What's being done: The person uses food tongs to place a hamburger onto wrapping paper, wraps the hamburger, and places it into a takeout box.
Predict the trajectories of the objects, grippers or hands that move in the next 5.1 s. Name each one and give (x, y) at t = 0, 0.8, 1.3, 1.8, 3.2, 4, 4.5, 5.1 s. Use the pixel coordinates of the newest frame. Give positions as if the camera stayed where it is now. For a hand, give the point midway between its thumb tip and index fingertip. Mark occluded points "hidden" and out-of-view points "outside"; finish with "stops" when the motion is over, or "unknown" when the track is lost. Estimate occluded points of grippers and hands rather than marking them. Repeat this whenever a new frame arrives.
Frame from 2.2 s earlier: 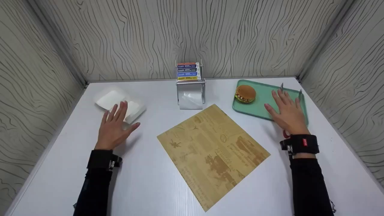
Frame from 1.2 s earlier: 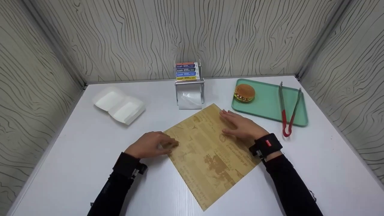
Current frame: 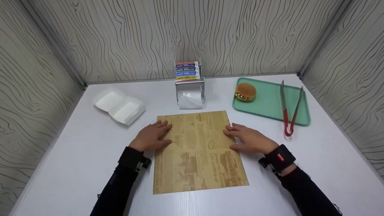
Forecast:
metal tongs with red handles: (291, 108) (291, 108) (291, 108) (291, 108) (258, 109) (261, 106) (238, 121) (219, 141)
hamburger: (245, 92) (245, 92) (245, 92) (245, 92) (245, 92) (247, 88) (218, 102) (195, 132)
right hand: (232, 144) (283, 106) (292, 113) (295, 116) (266, 119) (268, 120) (253, 140) (241, 158)

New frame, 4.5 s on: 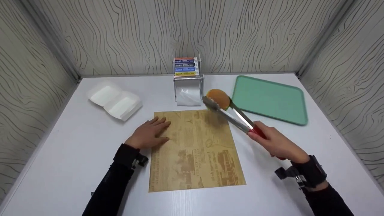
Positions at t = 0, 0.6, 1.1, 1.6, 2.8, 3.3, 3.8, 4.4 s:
metal tongs with red handles: (238, 119) (218, 140) (220, 145) (220, 144) (222, 144) (236, 119) (268, 94) (277, 98)
hamburger: (217, 100) (194, 130) (194, 138) stops
right hand: (252, 139) (240, 156) (240, 159) (240, 159) (245, 162) (254, 138) (278, 112) (285, 106)

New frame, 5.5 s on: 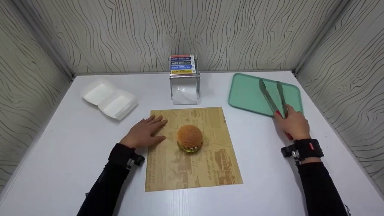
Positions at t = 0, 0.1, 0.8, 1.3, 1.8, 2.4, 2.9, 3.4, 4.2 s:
brown printed wrapping paper: (190, 148) (190, 148) (190, 148) (190, 148) (192, 148) (192, 147) (192, 147) (197, 152) (200, 152)
right hand: (286, 113) (287, 112) (237, 109) (222, 122) stops

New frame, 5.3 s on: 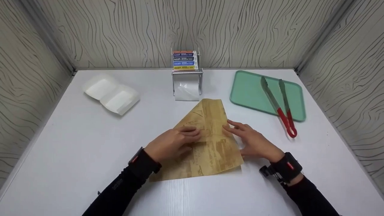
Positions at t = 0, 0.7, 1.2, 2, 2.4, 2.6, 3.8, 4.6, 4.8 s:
brown printed wrapping paper: (203, 144) (192, 138) (191, 136) (188, 136) (188, 136) (188, 136) (190, 134) (193, 129) (194, 129)
left hand: (201, 147) (197, 148) (197, 146) (182, 142) (192, 130) (192, 132) (197, 137) (203, 138) unknown
right hand: (232, 149) (210, 127) (192, 118) (184, 118) (184, 116) (184, 117) (190, 113) (218, 108) (218, 102)

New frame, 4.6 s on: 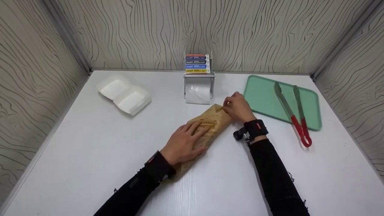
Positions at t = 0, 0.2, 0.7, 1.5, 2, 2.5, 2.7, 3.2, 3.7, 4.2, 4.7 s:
brown printed wrapping paper: (203, 133) (203, 133) (204, 133) (203, 133) (198, 138) (197, 141) (196, 142) (191, 145) (189, 146) (192, 142) (198, 139)
right hand: (229, 112) (229, 107) (235, 111) (223, 118) (211, 121) (206, 138) (206, 139) (202, 142) (203, 142) (210, 136) (214, 132)

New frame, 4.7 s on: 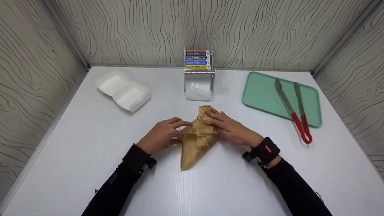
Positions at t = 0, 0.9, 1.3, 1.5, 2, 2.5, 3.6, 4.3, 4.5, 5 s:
brown printed wrapping paper: (199, 136) (199, 134) (204, 130) (212, 124) (213, 120) (214, 122) (219, 123) (216, 125) stops
left hand: (190, 145) (201, 135) (206, 129) (207, 126) (213, 123) (215, 115) (214, 119) (214, 114) (217, 117) (215, 118)
right hand: (215, 129) (214, 134) (208, 142) (209, 137) (220, 138) (223, 134) (230, 118) (225, 123) (225, 122) (217, 130)

